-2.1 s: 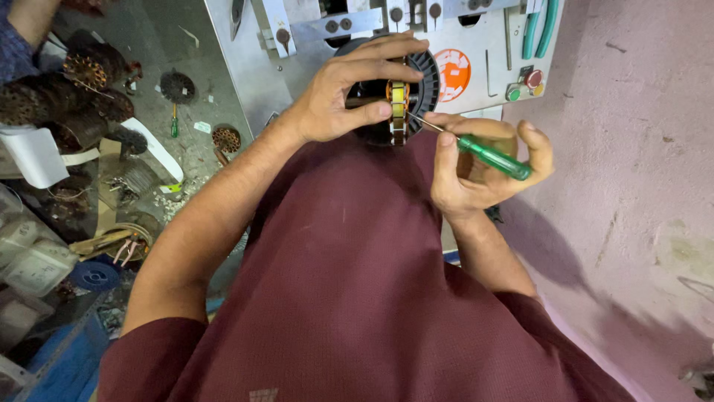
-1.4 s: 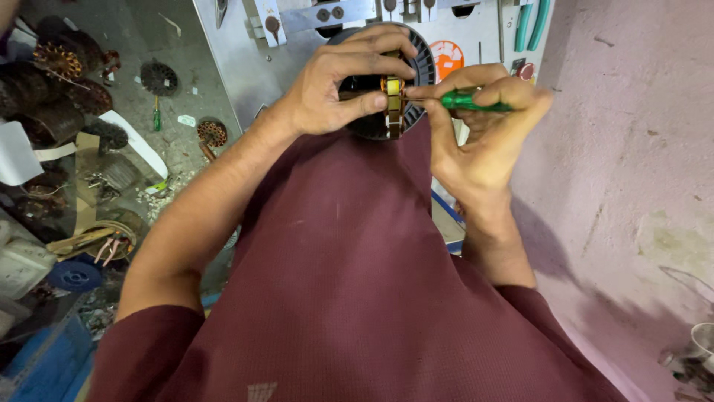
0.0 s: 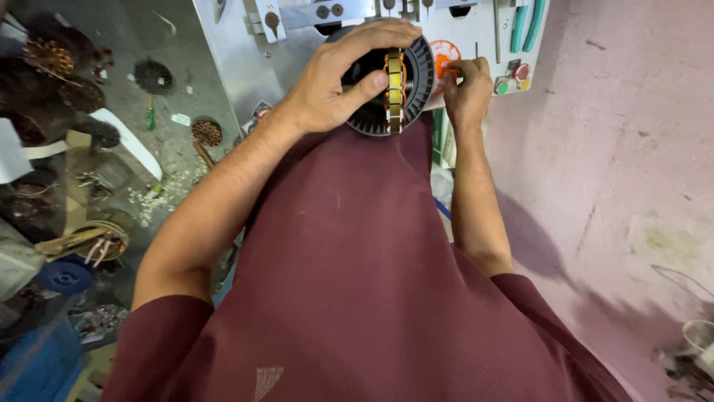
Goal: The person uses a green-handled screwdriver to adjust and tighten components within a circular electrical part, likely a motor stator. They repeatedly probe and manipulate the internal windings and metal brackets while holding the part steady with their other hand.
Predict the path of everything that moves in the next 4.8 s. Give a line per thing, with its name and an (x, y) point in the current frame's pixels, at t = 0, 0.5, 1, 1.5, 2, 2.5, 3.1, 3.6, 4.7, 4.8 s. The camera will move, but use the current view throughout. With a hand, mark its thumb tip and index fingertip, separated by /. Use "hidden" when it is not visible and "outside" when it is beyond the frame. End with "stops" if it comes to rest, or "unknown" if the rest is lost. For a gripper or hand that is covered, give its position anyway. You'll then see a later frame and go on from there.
green-handled screwdriver: (524, 72) (477, 86) (470, 123) (469, 116) (449, 127) (440, 130) (433, 123) (456, 85) (526, 69) (506, 84)
copper-wound motor stator with shaft: (395, 86) (400, 59) (400, 59) (400, 83) (400, 88) (400, 89) (397, 91) (396, 97) (393, 83) (396, 82)
small white insulation piece: hidden (455, 72) (436, 109) (428, 92) (419, 95) (414, 93) (409, 96) (412, 100) hidden hidden
left hand: (395, 74)/(411, 37) (427, 118)/(434, 92) (414, 116)/(415, 104) (397, 93)/(397, 54) (397, 102)/(412, 68) (393, 104)/(412, 69) (395, 97)/(409, 70) (392, 113)/(411, 71) (403, 144)/outside (406, 135)/(404, 12)
right hand: (449, 70)/(450, 64) (458, 79)/(467, 78) (431, 108)/(438, 100) (438, 95)/(444, 89) (422, 101)/(431, 92) (419, 98)/(427, 91) (419, 103)/(419, 95) (417, 100)/(421, 84) (553, 53)/(556, 45) (529, 71)/(548, 59)

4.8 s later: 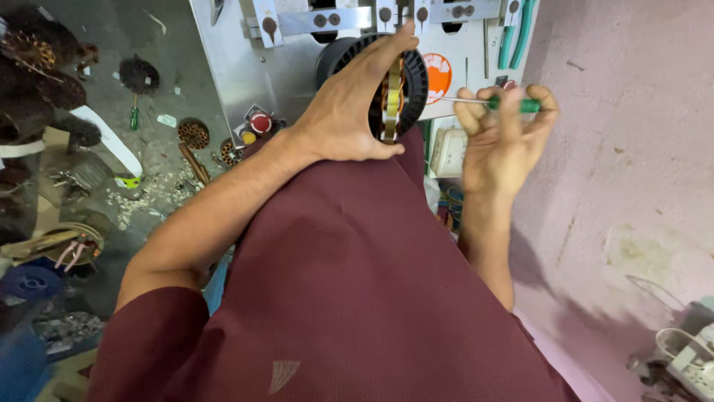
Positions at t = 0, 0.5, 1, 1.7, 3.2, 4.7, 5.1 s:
green-handled screwdriver: (494, 103) (462, 151) (446, 159) (478, 100) (438, 92) (440, 138) (451, 141)
copper-wound motor stator with shaft: (393, 96) (400, 102) (398, 104) (396, 104) (406, 103) (396, 70) (399, 104)
left hand: (399, 147)/(404, 30) (391, 124)/(410, 53) (395, 118)/(409, 89) (391, 109)/(413, 82) (404, 91)/(423, 71) (404, 125)/(404, 119) (394, 112)/(394, 75)
right hand: (517, 92)/(532, 82) (436, 138)/(505, 160) (424, 144)/(470, 173) (451, 93)/(518, 81) (431, 93)/(436, 90) (412, 122)/(420, 120) (418, 118)/(432, 113)

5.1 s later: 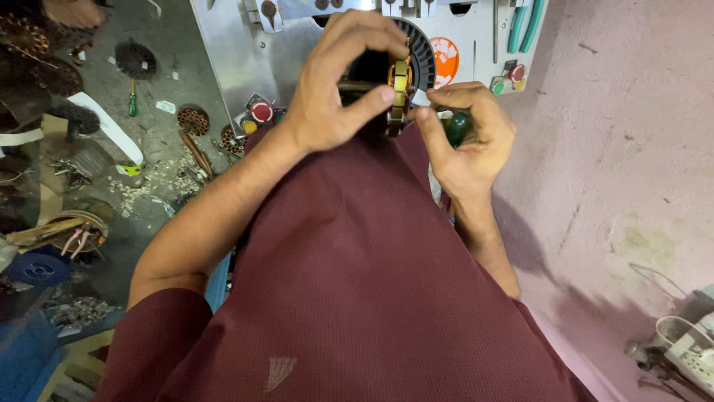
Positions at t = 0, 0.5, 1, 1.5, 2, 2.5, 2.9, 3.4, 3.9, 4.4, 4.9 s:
green-handled screwdriver: (456, 128) (437, 135) (430, 133) (442, 98) (456, 90) (466, 70) (495, 94) (484, 125) (442, 163) (505, 116) (481, 63)
left hand: (394, 98)/(394, 57) (396, 104)/(410, 68) (393, 100)/(412, 69) (394, 91)/(408, 66) (392, 111)/(411, 64) (388, 133)/(411, 19) (404, 138)/(409, 5) (398, 145)/(419, 39) (390, 103)/(409, 68) (396, 92)/(416, 65) (394, 98)/(411, 70)
right hand: (421, 104)/(436, 98) (415, 105)/(428, 105) (409, 102)/(418, 97) (412, 97)/(416, 88) (413, 95)/(421, 88) (438, 86)/(460, 38) (520, 85)/(527, 73) (451, 115)/(553, 119) (422, 138)/(467, 185) (470, 97)/(555, 95) (448, 74)/(520, 25)

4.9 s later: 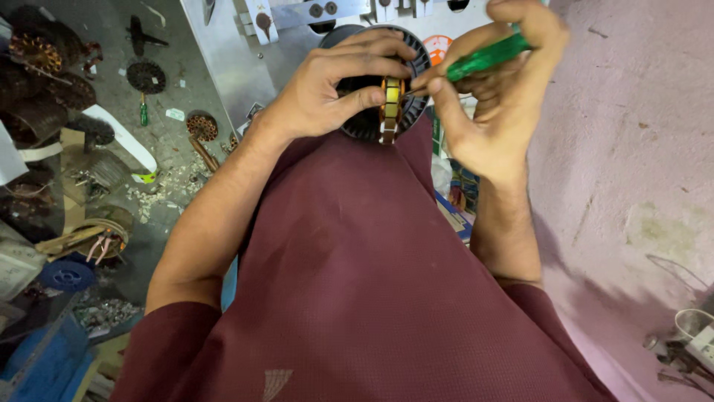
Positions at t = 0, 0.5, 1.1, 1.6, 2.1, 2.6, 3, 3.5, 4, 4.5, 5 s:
green-handled screwdriver: (469, 66) (533, 103) (447, 65) (463, 133) (443, 149) (444, 140) (445, 140) (440, 141) (434, 140) (437, 132) (437, 109)
copper-wound motor stator with shaft: (392, 99) (390, 96) (388, 107) (390, 88) (390, 88) (384, 111) (387, 96) (381, 84) stops
small white insulation piece: hidden hidden hidden (434, 128) (404, 136) (406, 115) (407, 110) (409, 106) stops
left hand: (385, 105)/(402, 75) (381, 98)/(402, 70) (371, 82)/(393, 37) (424, 143)/(434, 126) (393, 136)/(390, 128) (380, 113)/(393, 46) (386, 114)/(407, 80) (391, 111)/(407, 76) (388, 110)/(406, 76) (387, 96)/(409, 73) (387, 98)/(407, 73)
right hand: (438, 78)/(504, 27) (506, 77)/(557, 63) (438, 62)/(442, 59) (447, 128)/(448, 121) (415, 130)/(419, 127) (409, 122)/(422, 112) (410, 116)/(425, 109) (407, 113)/(428, 107) (409, 112)/(425, 106) (410, 107)/(416, 100) (411, 104)/(413, 93)

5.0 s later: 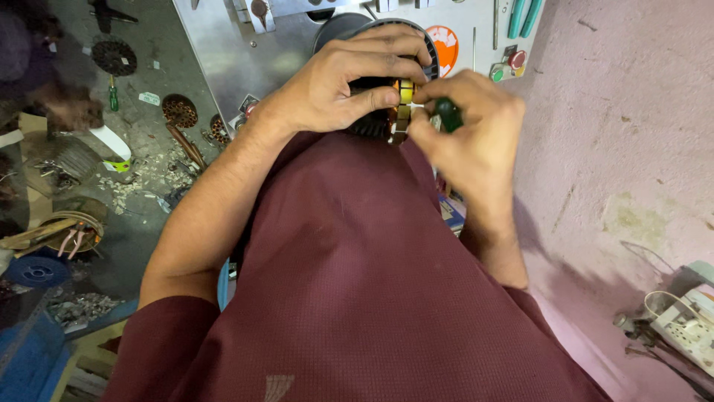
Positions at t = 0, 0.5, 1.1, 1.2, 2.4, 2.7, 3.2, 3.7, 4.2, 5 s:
green-handled screwdriver: (448, 114) (460, 93) (458, 82) (457, 81) (492, 92) (496, 114) (468, 164) (466, 131) (503, 96) (525, 58)
copper-wound motor stator with shaft: (404, 98) (404, 103) (402, 102) (402, 101) (398, 87) (398, 90) (397, 91) (395, 95) (398, 94) (385, 89)
left hand: (401, 104)/(421, 76) (396, 128)/(424, 77) (399, 112)/(424, 71) (399, 108)/(423, 70) (404, 153)/(438, 13) (412, 135)/(442, 43) (404, 109)/(423, 68) (400, 115)/(421, 76) (405, 102)/(422, 71) (404, 94)/(424, 63)
right hand: (421, 107)/(425, 97) (417, 108)/(426, 92) (411, 106)/(424, 90) (411, 105)/(423, 88) (514, 83)/(530, 61) (472, 114)/(549, 97) (440, 136)/(505, 175) (444, 121)/(499, 134) (467, 87)/(551, 81) (509, 47)/(503, 32)

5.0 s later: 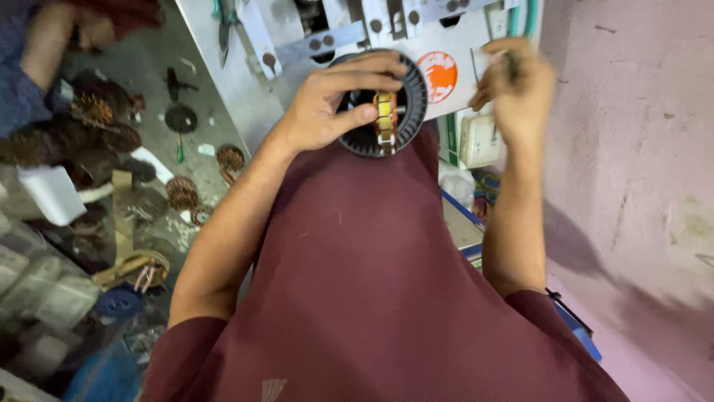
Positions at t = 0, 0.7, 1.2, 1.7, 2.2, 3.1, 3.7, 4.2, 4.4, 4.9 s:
green-handled screwdriver: (511, 69) (450, 83) (464, 109) (444, 89) (433, 95) (455, 146) (428, 128) (429, 129) (434, 129) (422, 128)
copper-wound motor stator with shaft: (385, 114) (368, 106) (357, 100) (351, 104) (349, 98) (391, 77) (391, 77) (393, 105) (402, 108) (406, 111)
small white insulation piece: hidden hidden hidden hidden hidden (419, 113) (407, 106) (399, 101) (404, 98) (397, 95)
left hand: (380, 113)/(397, 85) (383, 107)/(399, 80) (379, 101)/(394, 69) (377, 109)/(387, 63) (375, 104)/(369, 71) (410, 116)/(409, 101) (386, 118)/(389, 111) (373, 102)/(395, 62) (385, 102)/(398, 71) (382, 95)/(399, 71)
right hand: (493, 62)/(484, 49) (442, 83)/(445, 71) (452, 102)/(459, 96) (434, 89)/(441, 82) (419, 93)/(426, 89) (429, 113)/(436, 106) (403, 115)/(408, 110) (404, 107)/(413, 101) (407, 106)/(416, 97) (403, 102)/(407, 94)

